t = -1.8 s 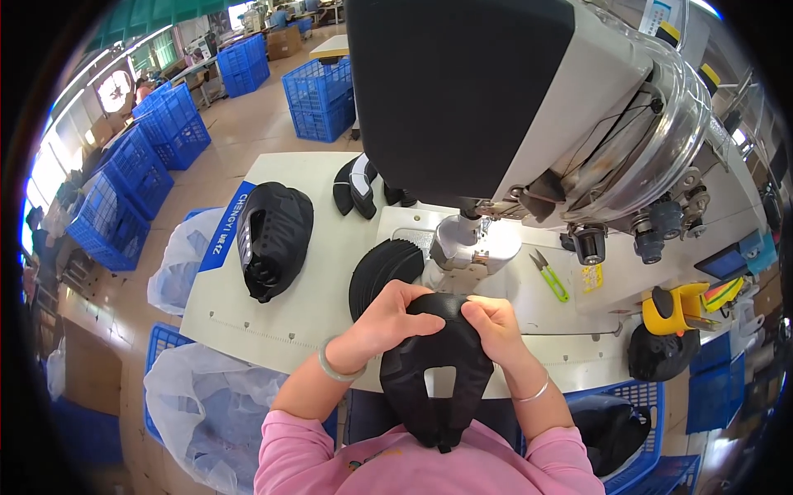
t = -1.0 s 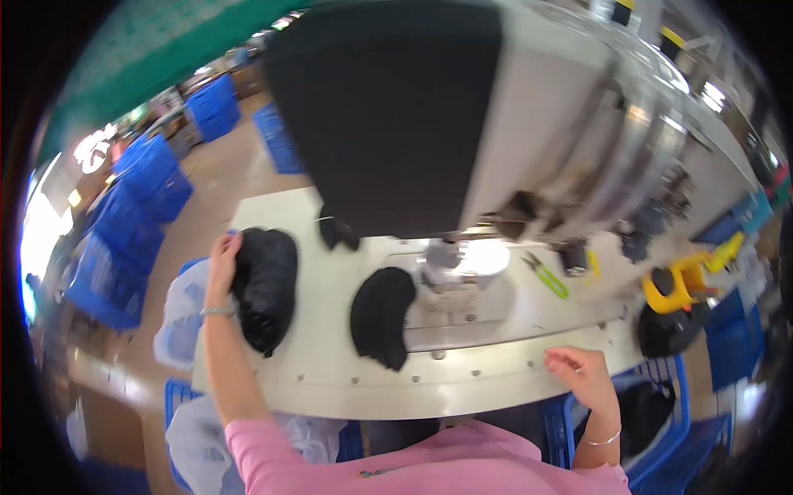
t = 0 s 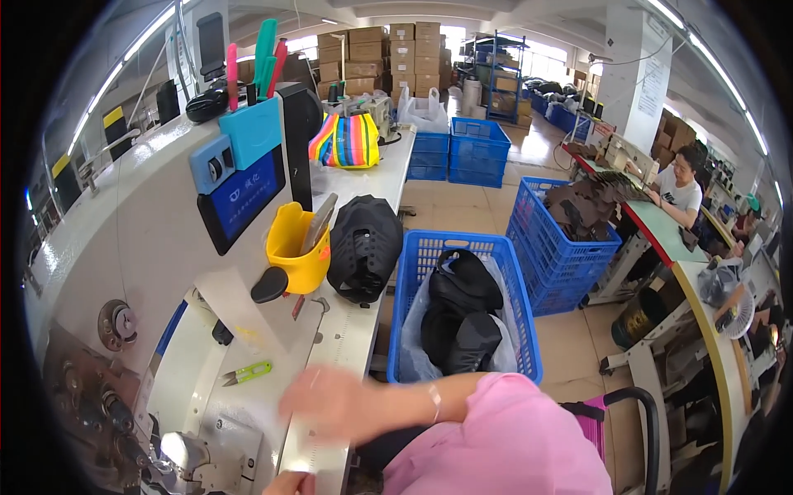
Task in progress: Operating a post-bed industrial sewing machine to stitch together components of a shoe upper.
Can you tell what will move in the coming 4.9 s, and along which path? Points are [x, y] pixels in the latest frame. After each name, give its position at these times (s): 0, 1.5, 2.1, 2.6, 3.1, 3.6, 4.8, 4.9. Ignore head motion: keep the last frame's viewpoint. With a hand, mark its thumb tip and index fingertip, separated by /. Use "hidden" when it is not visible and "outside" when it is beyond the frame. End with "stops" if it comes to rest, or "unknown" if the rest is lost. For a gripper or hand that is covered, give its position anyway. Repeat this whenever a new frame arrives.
black shoe upper: [364, 247] [339, 450] [235, 453] stops
left hand: [313, 481]/[311, 473] outside/[217, 486] outside [218, 494]/[194, 484] [217, 492]/[198, 482] [210, 486]/[196, 479] stops
right hand: [308, 433]/[290, 418] [336, 428]/[311, 437] [232, 446]/[207, 458] [236, 445]/[202, 455] [238, 445]/[206, 455] [254, 423]/[209, 448] [230, 437]/[203, 460] [228, 439]/[201, 460]

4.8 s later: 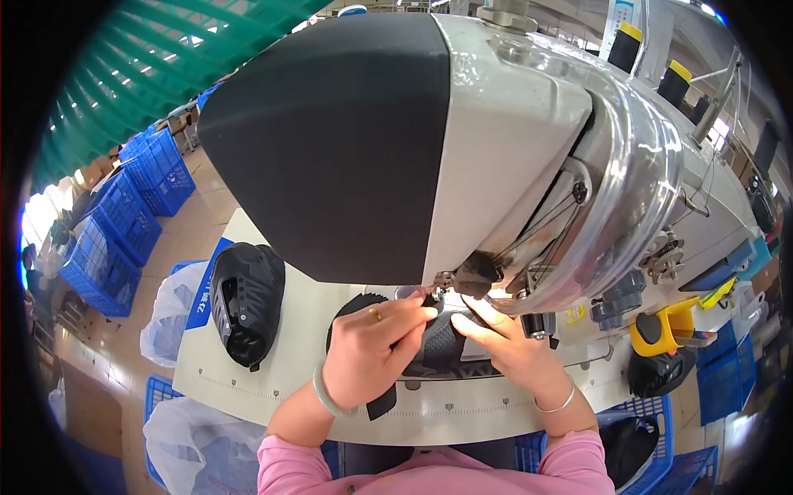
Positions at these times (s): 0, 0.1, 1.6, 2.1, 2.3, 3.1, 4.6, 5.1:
black shoe upper: [463, 342] [465, 337] [480, 332] [485, 327] [482, 323] [482, 314] stops
curved black toe strip: [399, 359] [400, 353] [401, 356] [405, 355] [412, 356] [450, 355] [458, 340] [459, 335]
left hand: [414, 332]/[425, 315] [419, 336]/[430, 319] [422, 324]/[426, 310] [401, 335]/[428, 306] [382, 339]/[421, 317] [406, 346]/[436, 316] [419, 332]/[436, 306] [414, 331]/[432, 312]
right hand: [488, 336]/[454, 320] [486, 336]/[455, 319] [448, 348]/[453, 313] [458, 337]/[456, 307] [462, 335]/[459, 308] [472, 320]/[473, 301] [462, 339]/[455, 324] [472, 342]/[453, 322]

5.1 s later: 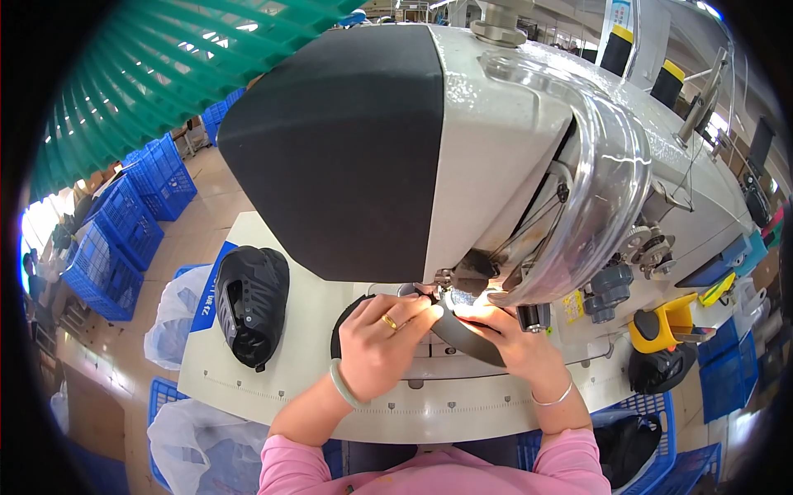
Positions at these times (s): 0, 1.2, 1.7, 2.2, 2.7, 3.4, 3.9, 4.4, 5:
curved black toe strip: [461, 334] [459, 332] [455, 331] [457, 318] [451, 330] [453, 330] [457, 317] [453, 332] [451, 329]
right hand: [474, 340]/[455, 321] [469, 339]/[454, 321] [464, 344]/[451, 321] [445, 344]/[445, 324] [454, 350]/[450, 332] [448, 347]/[445, 331] [441, 349]/[439, 327] [452, 358]/[444, 330] [454, 351]/[450, 333]

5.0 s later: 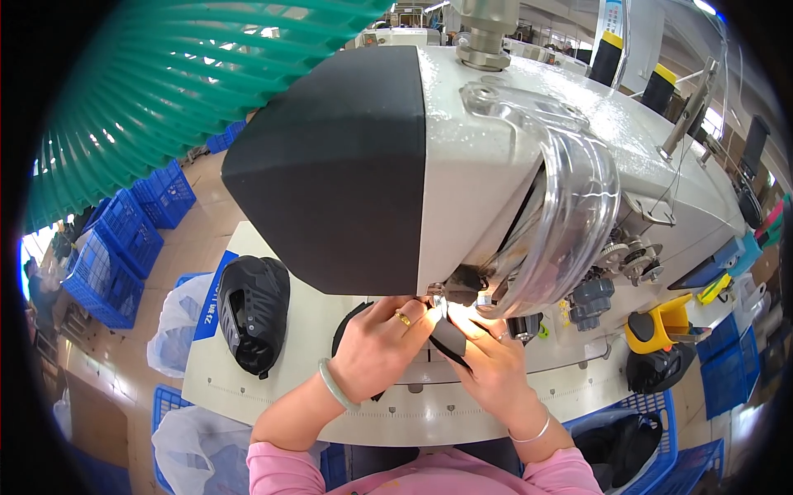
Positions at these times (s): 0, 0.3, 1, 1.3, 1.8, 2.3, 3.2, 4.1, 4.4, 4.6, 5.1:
curved black toe strip: [446, 334] [446, 331] [439, 336] [440, 333] [438, 321] [439, 325] [434, 322] [433, 316] stops
left hand: [415, 337]/[428, 318] [418, 334]/[429, 320] [413, 342]/[425, 323] [411, 338]/[425, 319] [409, 333]/[427, 315] [411, 340]/[432, 318] [411, 342]/[427, 322] [411, 331]/[426, 318] [412, 324]/[424, 315] stops
right hand: [449, 356]/[445, 338] [440, 348]/[444, 334] [448, 363]/[448, 347] [446, 357]/[445, 341] [455, 351]/[445, 330] [448, 352]/[444, 336] [462, 335]/[464, 328] [453, 334]/[455, 315] [449, 334]/[454, 308] [446, 335]/[451, 308] [449, 329]/[453, 291]

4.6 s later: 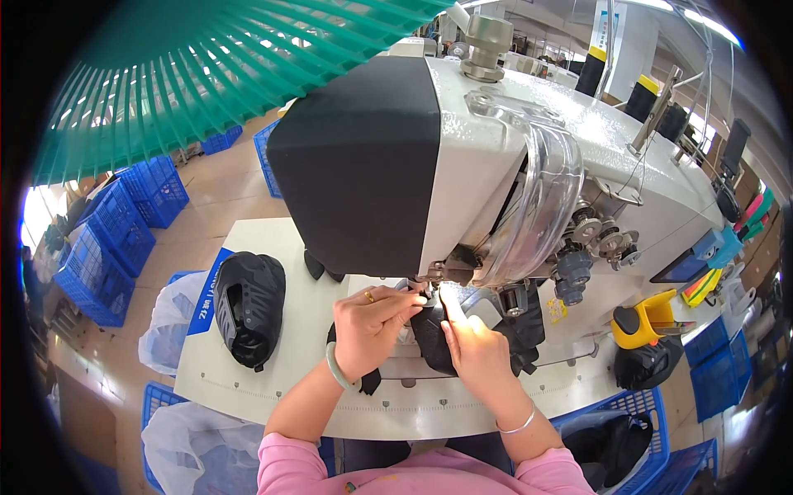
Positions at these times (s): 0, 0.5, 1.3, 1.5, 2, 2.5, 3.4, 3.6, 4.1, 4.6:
black shoe upper: [480, 324] [480, 323] [472, 323] [468, 313] [444, 301] [421, 296] [343, 288] [324, 286] [427, 401] [429, 401]
curved black toe strip: [426, 309] [428, 307] [430, 316] [432, 311] [418, 295] [412, 293] hidden hidden [424, 349] [425, 346]
left hand: [409, 313]/[414, 302] [410, 314]/[422, 305] [411, 310]/[418, 299] [414, 312]/[421, 302] [401, 287]/[405, 279] [399, 276]/[401, 277] [308, 194]/[305, 179] [319, 269]/[310, 259] [429, 352]/[428, 365] [429, 355]/[436, 365]
right hand: [441, 329]/[446, 304] [443, 323]/[447, 287] [450, 307]/[451, 301] [448, 302]/[453, 292] [447, 297]/[450, 276] [459, 318]/[448, 287] [476, 295]/[470, 280] [435, 322]/[421, 298] [446, 357]/[423, 360] [451, 339]/[443, 365]

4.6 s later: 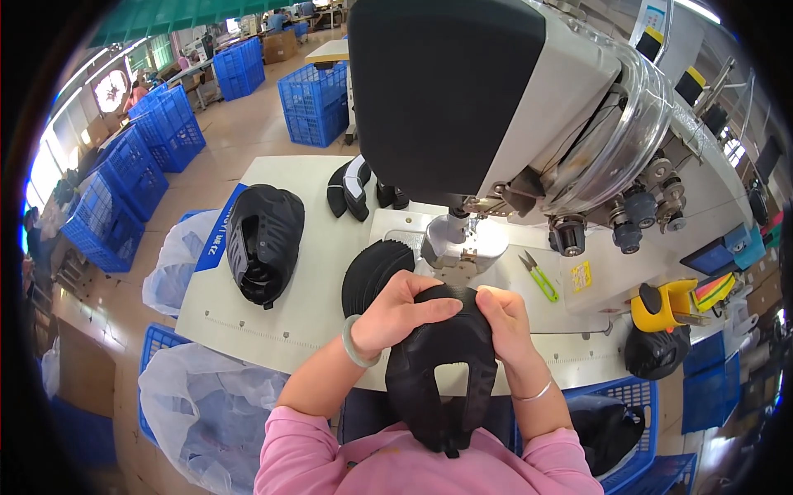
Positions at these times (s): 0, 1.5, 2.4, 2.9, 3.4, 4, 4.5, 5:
black shoe upper: [444, 355] [266, 237] stops
black shoe upper: [655, 350] [655, 350] [632, 395] [626, 393] [469, 347] [489, 280] stops
curved black toe strip: [373, 271] [373, 271] [373, 271] [373, 271] [379, 281] [440, 272] [449, 252] [453, 245]
left hand: [456, 302]/[461, 314] [386, 290]/[392, 257] [401, 286]/[408, 249] [407, 287]/[414, 250] [394, 269]/[392, 228] [438, 303]/[460, 272] [444, 283]/[456, 262] [444, 277]/[458, 257]
right hand: [478, 289]/[465, 316] [608, 356]/[606, 359] [666, 414]/[673, 403] [652, 407]/[654, 402] [502, 341]/[482, 325] [493, 296]/[481, 277] [493, 300]/[476, 271] [493, 297]/[475, 269]

